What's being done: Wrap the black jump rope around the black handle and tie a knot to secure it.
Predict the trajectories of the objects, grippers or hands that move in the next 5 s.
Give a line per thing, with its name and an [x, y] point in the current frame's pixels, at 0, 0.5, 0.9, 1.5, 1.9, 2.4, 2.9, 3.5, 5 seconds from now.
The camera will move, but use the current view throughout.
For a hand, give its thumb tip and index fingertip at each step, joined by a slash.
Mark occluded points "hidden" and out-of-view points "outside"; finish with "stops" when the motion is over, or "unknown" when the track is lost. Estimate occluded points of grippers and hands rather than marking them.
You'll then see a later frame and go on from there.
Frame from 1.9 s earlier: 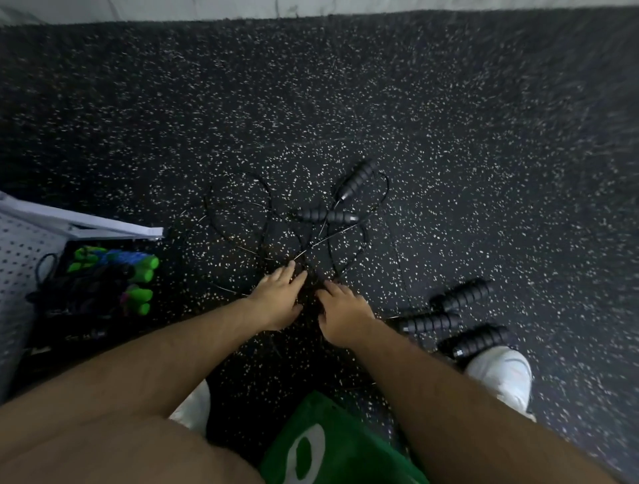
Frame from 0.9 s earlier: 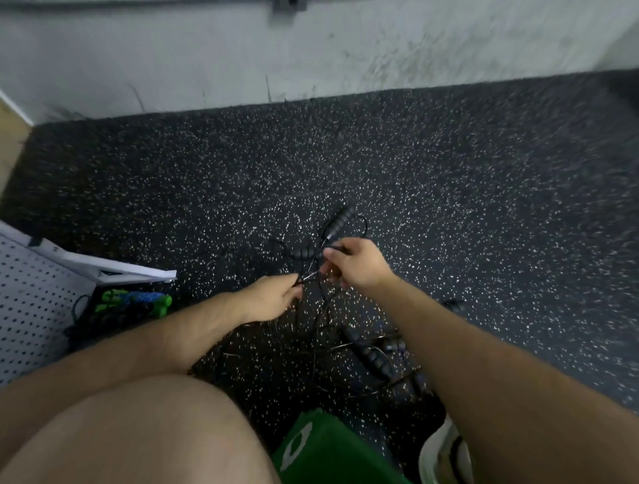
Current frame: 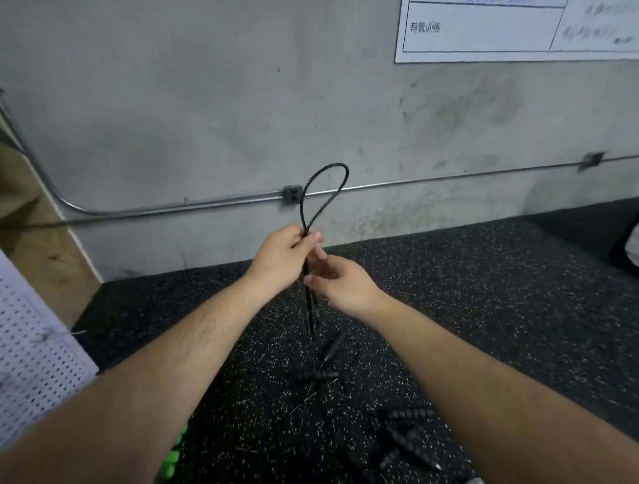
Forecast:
black jump rope with foam handles: [310, 284] [313, 289] [314, 290] [314, 305] [305, 307] [300, 305] [334, 310] [340, 323] [319, 332]
left hand: [314, 232]/[320, 238] [310, 242]/[316, 239] [317, 250]/[326, 256] [320, 278]/[328, 281] [300, 233]/[312, 235] [300, 253]/[308, 256] [320, 290]/[326, 279] [320, 233]/[323, 241] [309, 244]/[316, 246]
right hand: [305, 277]/[308, 267] [311, 241]/[303, 243] [324, 258]/[317, 254] [321, 236]/[315, 244] [304, 280]/[306, 286] [312, 258]/[304, 253] [316, 243]/[314, 249] [325, 284]/[326, 291] [310, 289]/[308, 289]

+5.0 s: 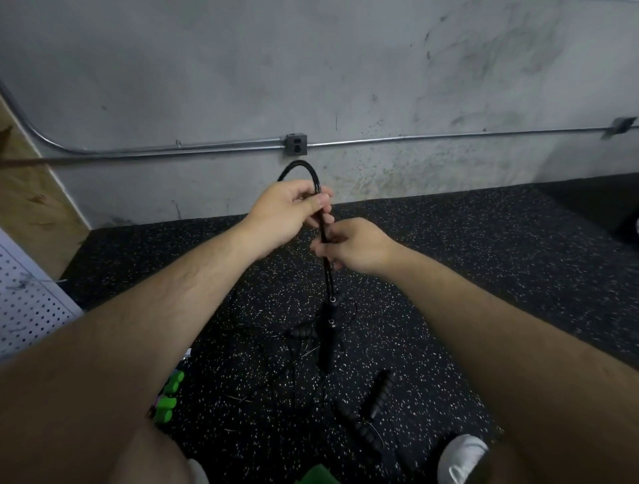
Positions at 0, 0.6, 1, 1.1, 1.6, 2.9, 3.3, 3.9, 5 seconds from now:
black jump rope with foam handles: [327, 294] [307, 278] [301, 272] [304, 267] [300, 254] [327, 282] [321, 263] [310, 241] [291, 208]
left hand: [321, 195]/[329, 197] [304, 221]/[315, 226] [302, 208]/[314, 209] [308, 220]/[319, 219] [309, 224]/[312, 218] [291, 264]/[325, 215] [296, 267]/[310, 227] [311, 260]/[313, 205] [288, 223]/[299, 185]
right hand: [320, 247]/[317, 247] [313, 241]/[310, 233] [305, 228]/[309, 238] [308, 219]/[311, 228] [313, 214]/[311, 219] [289, 276]/[297, 268] [297, 271]/[312, 248] [320, 262]/[324, 221] [197, 282]/[191, 277]

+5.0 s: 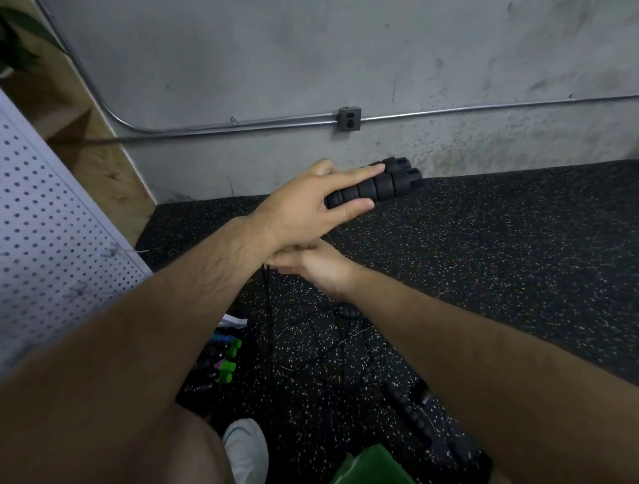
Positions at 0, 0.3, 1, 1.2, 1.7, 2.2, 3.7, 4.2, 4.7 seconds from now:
black jump rope with foam handles: [364, 187] [346, 181] [358, 222] [358, 220] [398, 236] [365, 207] [374, 195] [363, 208] [404, 248]
left hand: [362, 202]/[375, 162] [344, 198]/[357, 157] [350, 246]/[372, 197] [355, 242]/[349, 185] [390, 260]/[388, 205] [358, 227]/[345, 177] [361, 220]/[358, 168] [343, 232]/[352, 184] [392, 272]/[416, 220]
right hand: [267, 259]/[260, 254] [314, 243]/[310, 257] [377, 221]/[394, 228] [390, 215]/[391, 220] [423, 201]/[416, 203] [375, 249]/[368, 268] [369, 247]/[373, 272] [395, 236]/[399, 250] [422, 210]/[429, 210]

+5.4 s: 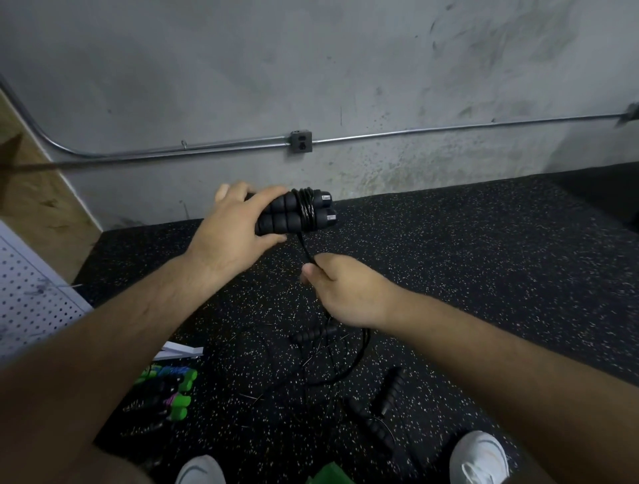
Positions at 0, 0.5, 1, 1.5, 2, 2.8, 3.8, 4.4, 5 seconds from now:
black jump rope with foam handles: [295, 213] [310, 255] [352, 283] [302, 222] [314, 256] [328, 223] [330, 293] [321, 253] [314, 252]
left hand: [285, 239]/[284, 189] [291, 271]/[300, 221] [333, 302]/[349, 248] [288, 244]/[285, 197] [295, 273]/[309, 235] [312, 252]/[307, 200] [307, 303]/[327, 262] [304, 278]/[303, 229] [302, 274]/[297, 229]
right hand: [303, 265]/[308, 287] [327, 231]/[333, 238] [352, 231]/[359, 244] [309, 264]/[307, 283] [339, 224]/[352, 237] [320, 269]/[318, 296] [342, 228]/[338, 235] [310, 304]/[317, 318] [307, 309]/[311, 318]

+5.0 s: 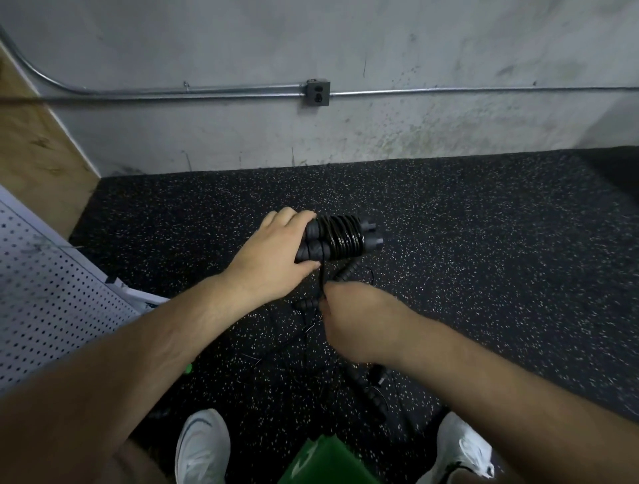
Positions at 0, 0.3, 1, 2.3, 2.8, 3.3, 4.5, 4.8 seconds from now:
black jump rope with foam handles: [335, 239] [332, 247] [402, 250] [337, 192] [347, 194] [352, 193] [347, 192] [347, 200]
left hand: [320, 260]/[317, 209] [309, 270]/[317, 215] [378, 277]/[374, 222] [330, 209]/[338, 167] [343, 239]/[344, 167] [353, 243]/[351, 162] [349, 242]/[350, 164] [342, 248]/[350, 174]
right hand: [325, 303]/[329, 313] [346, 284]/[342, 289] [378, 247]/[373, 251] [372, 225]/[357, 204] [382, 222]/[376, 191] [401, 228]/[385, 223] [376, 234]/[371, 223] [366, 236]/[363, 226]

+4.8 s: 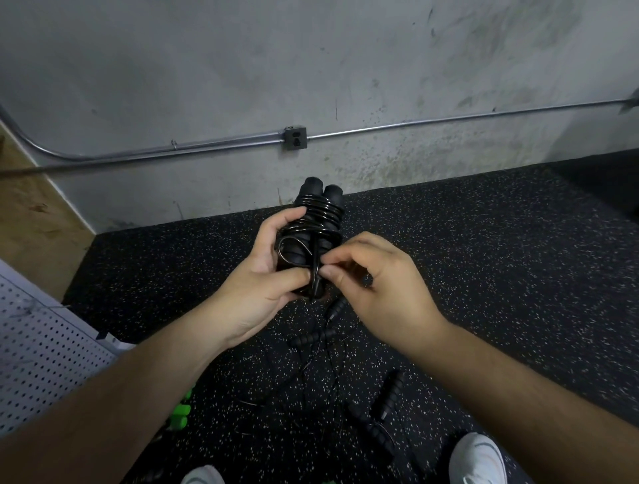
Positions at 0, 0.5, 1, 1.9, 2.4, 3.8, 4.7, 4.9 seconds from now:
black jump rope with foam handles: [312, 237] [309, 242] [299, 268] [154, 333] [125, 442] [128, 449] hidden hidden
black jump rope with foam handles: [313, 337] [313, 337] [313, 337] [313, 337] [313, 337] [300, 350] [303, 314] [309, 318]
left hand: [310, 282]/[309, 214] [306, 283]/[311, 218] [266, 293]/[287, 241] [137, 361]/[116, 305] [104, 463]/[93, 417] [275, 411]/[273, 403] [288, 245]/[292, 257] [289, 218]/[293, 229]
right hand: [328, 270]/[325, 261] [323, 273]/[321, 260] [325, 280]/[307, 231] [177, 341]/[172, 299] [128, 462]/[133, 416] [289, 417]/[290, 400] [326, 252]/[327, 266] [338, 237]/[335, 246]

